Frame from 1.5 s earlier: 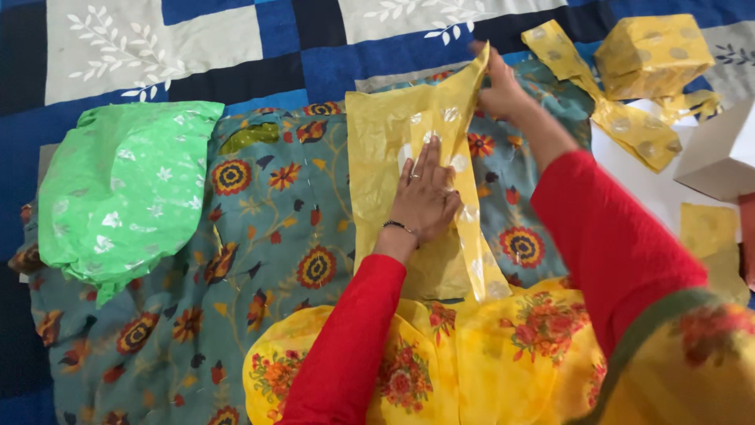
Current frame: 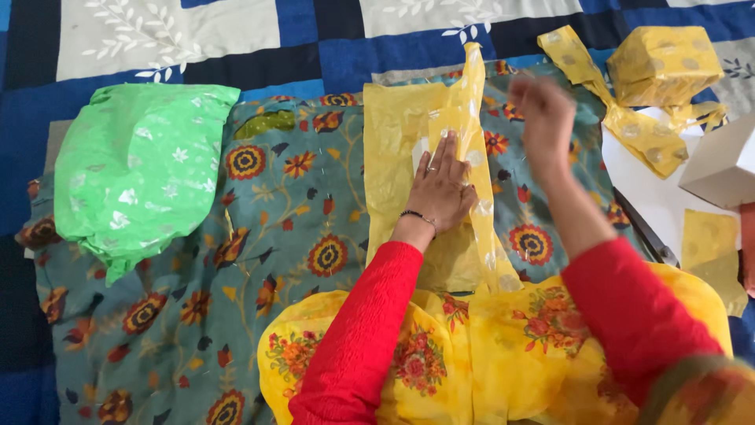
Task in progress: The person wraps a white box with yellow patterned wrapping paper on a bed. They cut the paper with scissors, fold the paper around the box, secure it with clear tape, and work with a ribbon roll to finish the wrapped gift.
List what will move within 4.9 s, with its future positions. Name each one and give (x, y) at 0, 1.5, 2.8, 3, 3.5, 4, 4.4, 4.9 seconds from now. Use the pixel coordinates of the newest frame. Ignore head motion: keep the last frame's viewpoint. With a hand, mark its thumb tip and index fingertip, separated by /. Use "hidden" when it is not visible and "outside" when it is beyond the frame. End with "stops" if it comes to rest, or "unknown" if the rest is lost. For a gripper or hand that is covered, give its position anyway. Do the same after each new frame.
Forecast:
yellow patterned wrapping paper sheet: (427, 183) (446, 177) (450, 187) (440, 185) (446, 178) (441, 184) (455, 188) (444, 181)
small white box: (422, 156) (442, 168) (442, 174) (431, 172) (439, 165) (427, 159) (446, 176) (436, 168)
left hand: (470, 187)/(465, 165) (434, 192)/(427, 152) (434, 173)/(411, 150) (424, 170)/(410, 154) (419, 167)/(413, 151) (425, 159)/(420, 143) (430, 176)/(429, 150) (437, 176)/(406, 126)
right hand: (521, 97)/(510, 84) (465, 180)/(456, 154) (462, 187)/(459, 155) (454, 185)/(456, 152) (435, 201)/(463, 143) (431, 194)/(453, 143) (490, 185)/(474, 141) (451, 214)/(463, 146)

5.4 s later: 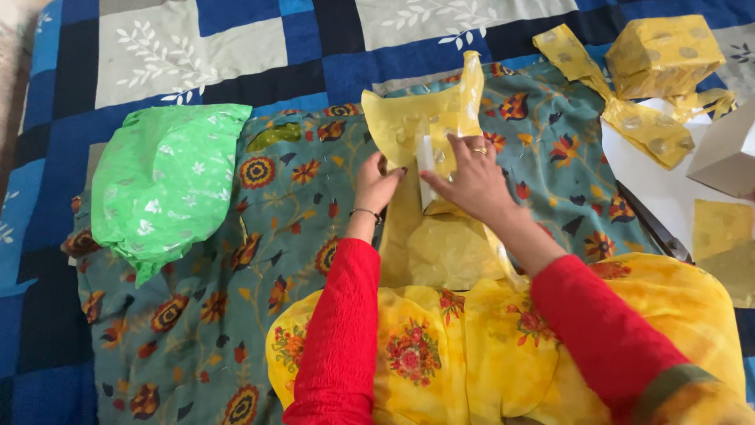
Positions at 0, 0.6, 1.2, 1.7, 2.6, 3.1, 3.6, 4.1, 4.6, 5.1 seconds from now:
yellow patterned wrapping paper sheet: (436, 177) (437, 174) (447, 180) (445, 177) (455, 175) (445, 169) (441, 164) (450, 170) (451, 176) (450, 179)
left hand: (401, 172)/(388, 164) (424, 177)/(409, 150) (423, 184)/(422, 148) (416, 175)/(412, 142) (442, 180)/(433, 155) (423, 171)/(409, 150) (419, 171)/(411, 150) (429, 177)/(422, 148) (433, 183)/(442, 152) (433, 182)/(443, 153)
right hand: (427, 179)/(454, 135) (427, 188)/(453, 131) (454, 189)/(468, 130) (459, 182)/(469, 132) (462, 176)/(493, 138) (450, 183)/(454, 150) (440, 186)/(433, 161) (456, 168)/(481, 121) (470, 157)/(478, 151) (468, 163)/(462, 155)

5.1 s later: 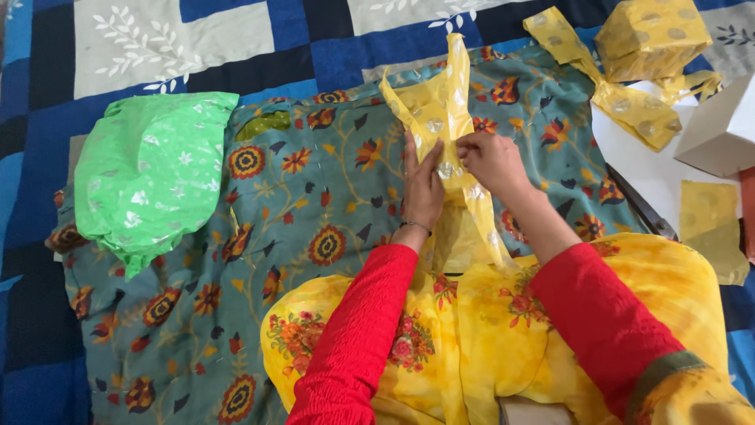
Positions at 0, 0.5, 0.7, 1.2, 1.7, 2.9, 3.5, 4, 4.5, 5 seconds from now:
left hand: (432, 169)/(442, 139) (437, 167)/(427, 131) (428, 158)/(406, 130) (429, 155)/(420, 133) (424, 143)/(417, 130) (390, 95)/(383, 79) (386, 95)/(377, 89) (432, 254)/(427, 241) (433, 169)/(428, 148) (451, 180)/(444, 164)
right hand: (467, 149)/(461, 141) (459, 166)/(453, 130) (463, 166)/(458, 124) (464, 161)/(456, 126) (434, 180)/(457, 122) (433, 184)/(454, 121) (431, 186)/(453, 120) (425, 191)/(449, 127) (433, 180)/(455, 119) (448, 185)/(458, 123)

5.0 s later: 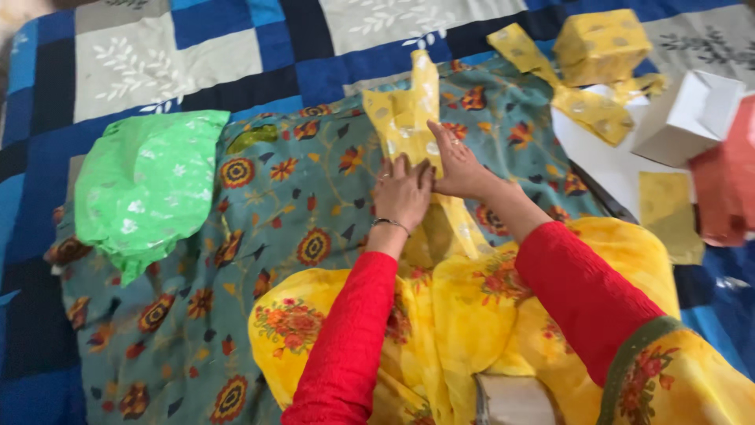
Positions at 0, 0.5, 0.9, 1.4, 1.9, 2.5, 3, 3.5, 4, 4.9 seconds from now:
yellow patterned wrapping paper sheet: (420, 153) (425, 157) (425, 152) (418, 147) (423, 148) (439, 151) stops
metal scissors: (602, 195) (607, 199) (614, 154) (426, 146) (427, 139) (440, 132) stops
roll of clear tape: (514, 400) (514, 400) (514, 400) (514, 400) (514, 400) (514, 400) (521, 349) (544, 238) (609, 284) (569, 291)
left hand: (432, 171)/(426, 159) (444, 184)/(430, 162) (444, 185)/(430, 158) (445, 186)/(432, 161) (449, 183)/(433, 158) (523, 262)/(517, 217) (509, 330)/(530, 317) (532, 240)/(530, 198) (621, 293)/(646, 232) (599, 246)/(606, 244)
right hand: (431, 178)/(436, 121) (610, 212)/(619, 200) (597, 165)/(603, 149) (420, 150)/(413, 121) (425, 151)/(428, 122) (532, 247)/(526, 225) (647, 412)/(590, 328) (580, 309)/(585, 254) (667, 328)/(652, 276) (593, 313)/(601, 289)

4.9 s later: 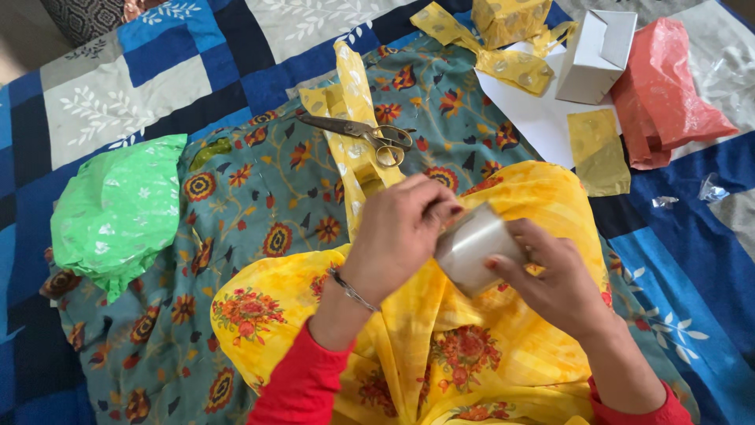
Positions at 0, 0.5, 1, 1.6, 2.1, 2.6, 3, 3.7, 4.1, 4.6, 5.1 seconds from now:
roll of clear tape: (479, 249) (505, 245) (531, 234) (531, 230) (518, 246) (516, 257) (508, 265) (499, 261) (506, 262) (500, 267) (483, 293)
piece of clear tape: hidden hidden hidden hidden hidden (478, 219) (478, 227) (462, 194) (468, 200) (472, 205) (472, 214)
left hand: (445, 196)/(449, 194) (416, 196)/(421, 191) (462, 222)/(498, 210) (494, 225)/(492, 218) (477, 208)/(473, 203) (472, 203)/(468, 202) (472, 211)/(467, 209) (457, 195)/(452, 194) (483, 239)/(468, 194) (479, 240)/(477, 179) (466, 258)/(483, 171)
right hand: (491, 262)/(498, 240) (540, 266)/(532, 253) (554, 284)/(553, 267) (550, 270)/(552, 251) (545, 256)/(544, 244) (537, 247)/(534, 238) (524, 243)/(516, 238) (503, 289)/(509, 232) (503, 297)/(514, 238) (494, 302)/(514, 242) (476, 309)/(489, 257)

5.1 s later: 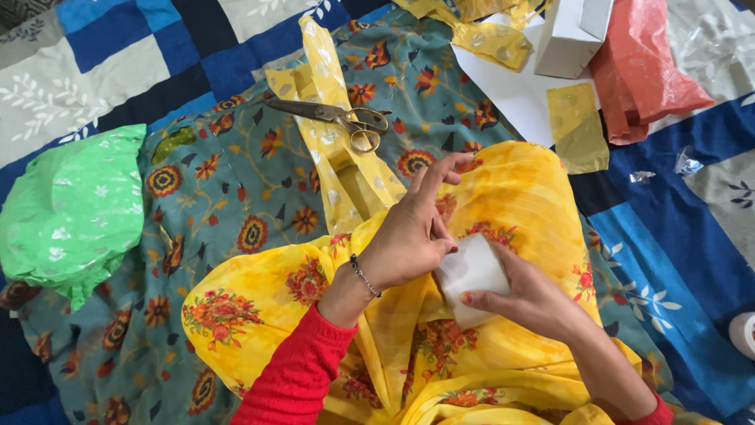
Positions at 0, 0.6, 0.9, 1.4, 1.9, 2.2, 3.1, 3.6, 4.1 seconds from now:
roll of clear tape: (472, 280) (464, 289) (461, 318) (451, 341) stops
piece of clear tape: (458, 201) (420, 207) (408, 223) (435, 231) (429, 223) (571, 70) (691, 51) (673, 109) hidden
left hand: (453, 246)/(468, 155) (429, 229)/(421, 122) (421, 245)/(410, 130) (441, 258)/(427, 133) (437, 255)/(424, 134) (458, 297)/(452, 184) (437, 259)/(449, 209) (424, 253)/(431, 213) (417, 244)/(411, 200)
right hand: (466, 297)/(477, 243) (477, 330)/(472, 295) (467, 318)/(464, 297) (472, 212)/(462, 200) (480, 197)/(458, 189) (588, 73)/(572, 61) (694, 79)/(696, 69) (682, 128)/(681, 120) unknown

